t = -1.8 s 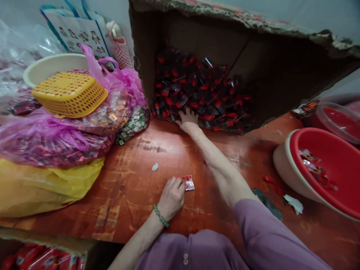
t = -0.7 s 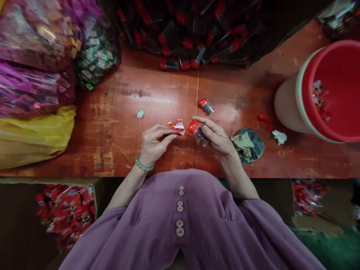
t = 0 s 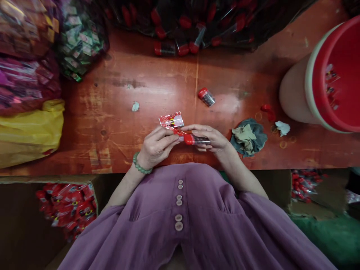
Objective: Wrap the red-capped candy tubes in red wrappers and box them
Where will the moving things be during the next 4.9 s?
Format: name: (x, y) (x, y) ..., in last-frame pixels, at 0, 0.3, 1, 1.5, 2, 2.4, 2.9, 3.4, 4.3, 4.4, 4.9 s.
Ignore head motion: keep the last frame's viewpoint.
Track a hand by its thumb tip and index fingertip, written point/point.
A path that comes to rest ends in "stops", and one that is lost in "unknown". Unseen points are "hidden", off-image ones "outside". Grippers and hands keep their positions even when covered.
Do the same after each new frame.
red-capped candy tube: (197, 140) (194, 138) (191, 141) (185, 135) (170, 130) (169, 127) (167, 125) (169, 124) (164, 126) stops
red printed wrapper: (178, 133) (178, 134) (181, 139) (170, 124) (155, 120) (155, 115) (153, 115) (153, 112) (147, 116) (146, 115) (151, 117)
left hand: (179, 141)/(181, 139) (180, 143)/(182, 140) (180, 143)/(186, 140) (167, 139)/(161, 117) (164, 126)/(165, 126) (166, 122)/(165, 121) (163, 122)/(164, 121) (166, 119)/(168, 123) (154, 121)/(158, 124) (151, 121)/(155, 122) (161, 122)/(162, 123)
right hand: (191, 133)/(181, 131) (190, 132)/(181, 132) (185, 132)/(180, 134) (186, 126)/(178, 123) (171, 136)/(168, 125) (172, 136)/(168, 123) (171, 134)/(165, 119) (170, 131)/(165, 116) (162, 136)/(161, 116) (162, 135)/(160, 115) (164, 136)/(163, 113)

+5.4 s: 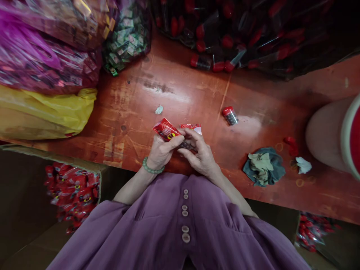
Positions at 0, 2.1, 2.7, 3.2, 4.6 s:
red-capped candy tube: (229, 116) (229, 116) (229, 116) (228, 121) (209, 152)
left hand: (185, 137)/(183, 133) (99, 179)/(96, 178) (193, 138)/(197, 136) (194, 134)/(193, 137) (197, 153)/(204, 148)
right hand: (179, 151)/(182, 128) (197, 138)/(191, 135) (211, 130)/(208, 126) (219, 122)/(227, 112) (207, 152)/(196, 142)

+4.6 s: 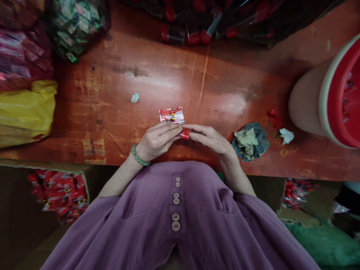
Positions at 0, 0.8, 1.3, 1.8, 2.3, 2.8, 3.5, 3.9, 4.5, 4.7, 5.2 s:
red-capped candy tube: (191, 134) (187, 126) (172, 123) (173, 122) (171, 121) (172, 120) (169, 126) (164, 132) (161, 129) (154, 135) (89, 179)
red printed wrapper: (182, 133) (173, 122) (151, 116) (152, 111) (150, 111) (154, 111) (158, 115) (150, 122) (157, 127) (150, 133) (87, 178)
left hand: (179, 137)/(185, 131) (177, 136)/(170, 112) (165, 119)/(166, 120) (164, 117)/(164, 117) (162, 115)/(163, 116) (166, 118)/(166, 119) (163, 121)/(167, 122) (162, 123)/(166, 121) (170, 132)/(172, 129) (163, 137)/(166, 134) (111, 177)/(113, 170)
right hand: (188, 135)/(178, 126) (182, 131)/(176, 118) (170, 134)/(166, 116) (170, 130)/(167, 114) (167, 130)/(166, 111) (166, 129)/(166, 112) (170, 135)/(170, 118) (167, 141)/(166, 128) (165, 141)/(173, 135) (159, 146)/(167, 140) (164, 139)/(167, 132)

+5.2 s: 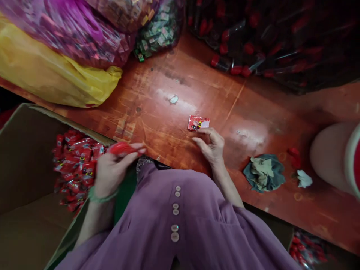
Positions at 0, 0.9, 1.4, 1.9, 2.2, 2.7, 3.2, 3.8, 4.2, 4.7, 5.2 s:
red-capped candy tube: (221, 62) (221, 62) (221, 62) (219, 81) (224, 107) (223, 145) (219, 153) (212, 151) (212, 149) (212, 143) (200, 132)
red-capped candy tube: (237, 66) (237, 66) (237, 66) (237, 74) stops
red printed wrapper: hidden hidden hidden hidden hidden (206, 129) (204, 140) (202, 145) (202, 144) (200, 129) (187, 117)
left hand: (138, 155)/(140, 150) (198, 130)/(202, 123) (200, 128)/(203, 130) (203, 129)/(202, 133) (200, 130)/(202, 132) (203, 132)/(205, 133) (199, 139)/(205, 141) (199, 146)/(205, 146) (199, 148)/(206, 147) (198, 143)/(199, 119) (197, 122)/(196, 125)
right hand: (191, 139)/(195, 135) (203, 130)/(199, 130) (212, 92)/(214, 84) (222, 87)/(221, 81) (224, 108)/(222, 105) (226, 144)/(219, 133) (220, 150)/(209, 139) (214, 148)/(204, 142) (212, 146)/(204, 140) (214, 140)/(208, 132) (197, 137)/(198, 125)

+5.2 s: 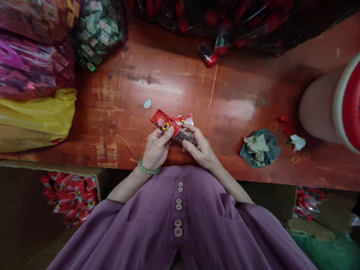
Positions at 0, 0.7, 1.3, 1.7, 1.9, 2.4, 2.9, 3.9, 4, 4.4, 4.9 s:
red-capped candy tube: (183, 135) (181, 126) (175, 125) (175, 125) (175, 125) (173, 125) (172, 125) (174, 130) (172, 131) (171, 130) (171, 126)
red printed wrapper: (165, 123) (166, 113) (162, 112) (163, 113) (163, 113) (160, 115) (160, 114) (157, 122) (157, 122) (159, 122) (160, 115)
left hand: (176, 127)/(177, 128) (174, 124)/(177, 125) (171, 122)/(172, 120) (172, 121)/(171, 119) (171, 121)/(173, 121) (173, 122)/(171, 121) (172, 120)/(173, 121) (172, 126)/(172, 124) (171, 127)/(173, 125) (175, 127)/(178, 127) (171, 124)/(174, 127)
right hand: (183, 141)/(180, 126) (183, 133)/(178, 120) (179, 132)/(175, 118) (179, 135)/(176, 116) (178, 132)/(174, 116) (176, 136)/(173, 117) (174, 133)/(170, 117) (173, 138)/(169, 131) (172, 138)/(169, 133) (171, 135)/(170, 135) (173, 131)/(171, 129)

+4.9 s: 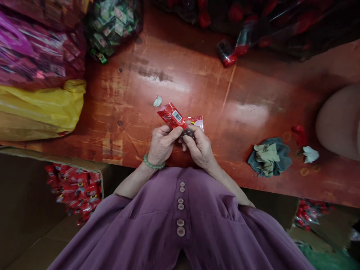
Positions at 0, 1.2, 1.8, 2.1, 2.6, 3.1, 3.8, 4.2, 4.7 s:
red-capped candy tube: (186, 131) (186, 140) (182, 139) (181, 138) (179, 138) (183, 135) (184, 138) (180, 141) (161, 154)
red printed wrapper: (172, 117) (174, 125) (165, 127) (167, 128) (167, 125) (169, 121) (174, 129) (176, 136) (160, 152)
left hand: (185, 128)/(185, 130) (183, 139)/(185, 143) (182, 136)/(181, 132) (183, 138)/(186, 133) (176, 130)/(179, 129) (178, 130)/(181, 128) (181, 136)/(184, 136) (182, 145)/(185, 143) (166, 164)/(168, 154)
right hand: (184, 135)/(181, 131) (185, 144)/(182, 140) (177, 144)/(177, 140) (178, 142)/(177, 142) (180, 143)/(174, 136) (181, 140)/(178, 133) (179, 145)/(181, 137) (179, 151)/(186, 147) (166, 168)/(173, 163)

